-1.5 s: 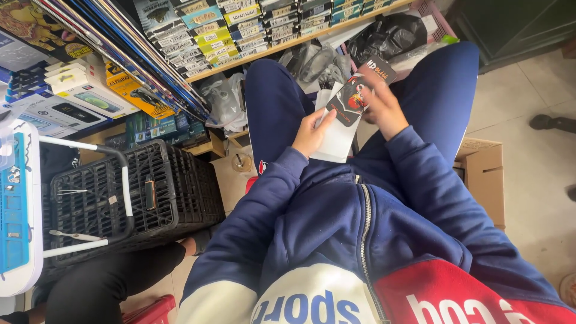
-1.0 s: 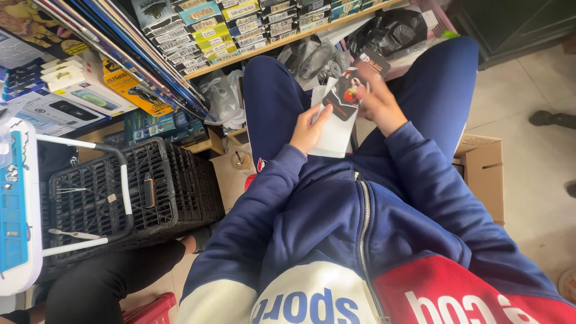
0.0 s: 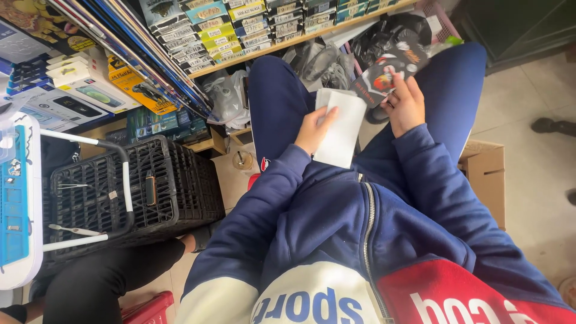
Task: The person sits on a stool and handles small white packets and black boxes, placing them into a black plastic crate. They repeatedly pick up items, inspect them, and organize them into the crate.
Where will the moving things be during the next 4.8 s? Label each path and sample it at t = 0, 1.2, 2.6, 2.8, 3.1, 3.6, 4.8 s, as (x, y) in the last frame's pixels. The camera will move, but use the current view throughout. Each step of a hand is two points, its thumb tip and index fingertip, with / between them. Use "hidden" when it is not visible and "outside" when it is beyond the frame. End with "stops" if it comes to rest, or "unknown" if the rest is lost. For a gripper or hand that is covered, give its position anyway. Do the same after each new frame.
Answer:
white protective sleeve: (340, 131) (342, 133) (511, 112) (491, 157) (443, 198) hidden hidden
stack of white packets: (329, 121) (327, 107) (336, 119) (337, 120) (340, 119) (331, 121) (338, 123)
left hand: (339, 110)/(342, 110) (339, 110)/(346, 116) (336, 106)/(345, 107) (337, 105)/(345, 108) (340, 105)/(348, 107) (326, 115)/(337, 103) (345, 114)/(346, 112)
right hand: (393, 77)/(389, 74) (382, 85)/(381, 90) (541, 115)/(547, 109) (524, 166)/(534, 173) (453, 205)/(456, 205) (508, 117)/(513, 112) (358, 90)/(357, 94)

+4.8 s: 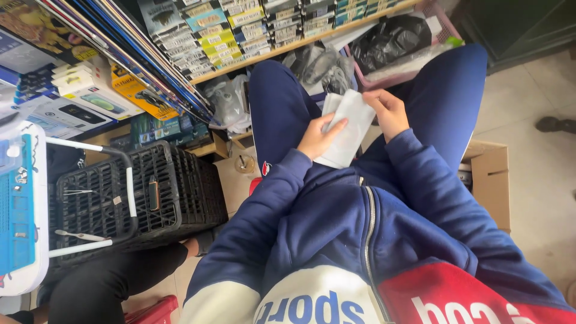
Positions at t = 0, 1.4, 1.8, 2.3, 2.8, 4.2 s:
black HD Glass screen protector: hidden (376, 83) (399, 74) (357, 94) (350, 87) (364, 99)
left hand: (349, 120)/(351, 117) (349, 117)/(349, 122) (342, 112)/(344, 113) (335, 110)/(343, 110) (333, 104)/(335, 100) (345, 110)/(348, 108)
right hand: (362, 95)/(362, 99) (388, 81)/(383, 90) (422, 68)/(419, 65) (375, 86)/(382, 63) (367, 89)/(366, 68) (375, 84)/(386, 59)

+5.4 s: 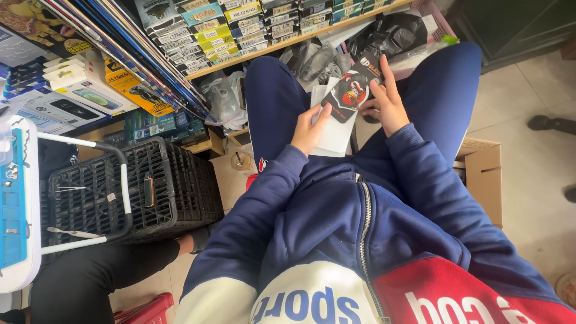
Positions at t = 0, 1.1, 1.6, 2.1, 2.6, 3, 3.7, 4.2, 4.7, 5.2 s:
black HD Glass screen protector: (354, 88) (340, 79) (352, 87) (356, 96) (357, 95) (356, 91) (353, 92) (342, 79) (338, 77) (358, 93)
left hand: (335, 103)/(339, 102) (319, 103)/(325, 102) (328, 106)/(336, 106) (338, 107)/(342, 109) (338, 110)/(341, 107) (332, 110)/(337, 107) (334, 107)/(338, 104) (325, 101)/(326, 96) (323, 99)/(325, 95) (339, 106)/(342, 103)
right hand: (371, 83)/(380, 59) (340, 115)/(329, 113) (352, 99)/(351, 78) (366, 85)/(379, 59) (364, 89)/(365, 69) (341, 117)/(333, 98) (360, 91)/(358, 71) (342, 113)/(331, 108) (340, 117)/(328, 107) (371, 83)/(381, 61)

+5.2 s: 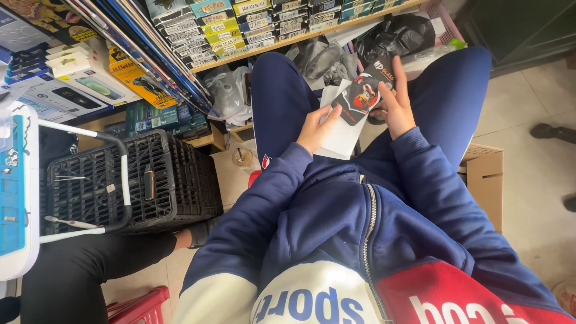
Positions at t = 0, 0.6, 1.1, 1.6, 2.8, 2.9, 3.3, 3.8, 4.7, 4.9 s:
black HD Glass screen protector: (365, 93) (364, 94) (362, 95) (362, 93) (354, 81) (354, 85) (346, 79) (360, 90) (366, 92) (365, 96)
left hand: (346, 105)/(348, 103) (340, 108)/(348, 114) (338, 108)/(347, 113) (337, 107)/(345, 112) (334, 99)/(337, 96) (335, 100)/(340, 99) (329, 104)/(331, 99) (341, 106)/(343, 101) (338, 112)/(342, 110) (344, 108)/(349, 109)
right hand: (379, 84)/(390, 62) (375, 85)/(381, 61) (372, 86)/(381, 60) (368, 88)/(370, 67) (356, 100)/(347, 94) (370, 88)/(368, 71) (343, 118)/(333, 111) (362, 95)/(367, 72) (349, 112)/(339, 100) (373, 88)/(379, 63)

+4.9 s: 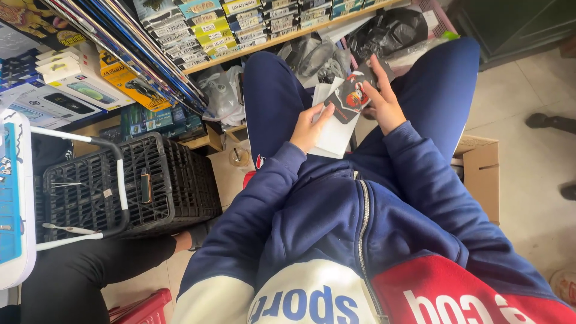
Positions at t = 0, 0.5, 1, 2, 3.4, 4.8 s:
black HD Glass screen protector: (356, 92) (353, 88) (346, 79) (354, 87) stops
left hand: (335, 105)/(340, 106) (332, 104)/(334, 100) (328, 97)/(330, 92) (335, 102)/(338, 99) (332, 108)/(334, 107) (331, 105)/(340, 111)
right hand: (363, 84)/(368, 59) (364, 82)/(372, 57) (360, 83)/(357, 68) (359, 88)/(366, 62) (341, 111)/(333, 93) (362, 85)/(359, 66)

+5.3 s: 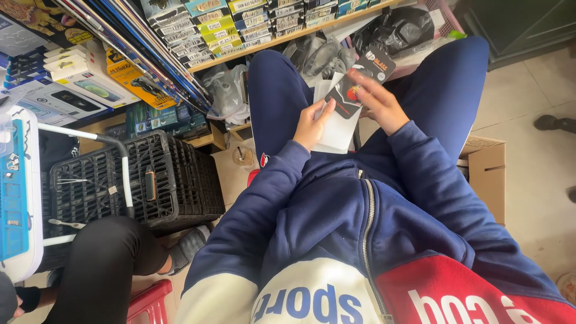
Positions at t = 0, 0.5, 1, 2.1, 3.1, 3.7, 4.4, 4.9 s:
black HD Glass screen protector: (359, 84) (348, 73) (356, 83) (363, 84) (357, 79) (362, 80) (389, 62) (364, 79)
left hand: (333, 101)/(342, 108) (329, 94)/(333, 92) (337, 98)/(339, 95) (335, 102)/(343, 107) (337, 97)/(341, 96) (336, 98)/(339, 97) (340, 105)/(343, 107) (340, 104)/(341, 108)
right hand: (360, 89)/(351, 74) (347, 106)/(337, 92) (377, 76)/(379, 56) (346, 108)/(333, 93) (374, 81)/(392, 54) (374, 82)/(371, 82) (393, 71)/(397, 69) (377, 82)/(378, 76)

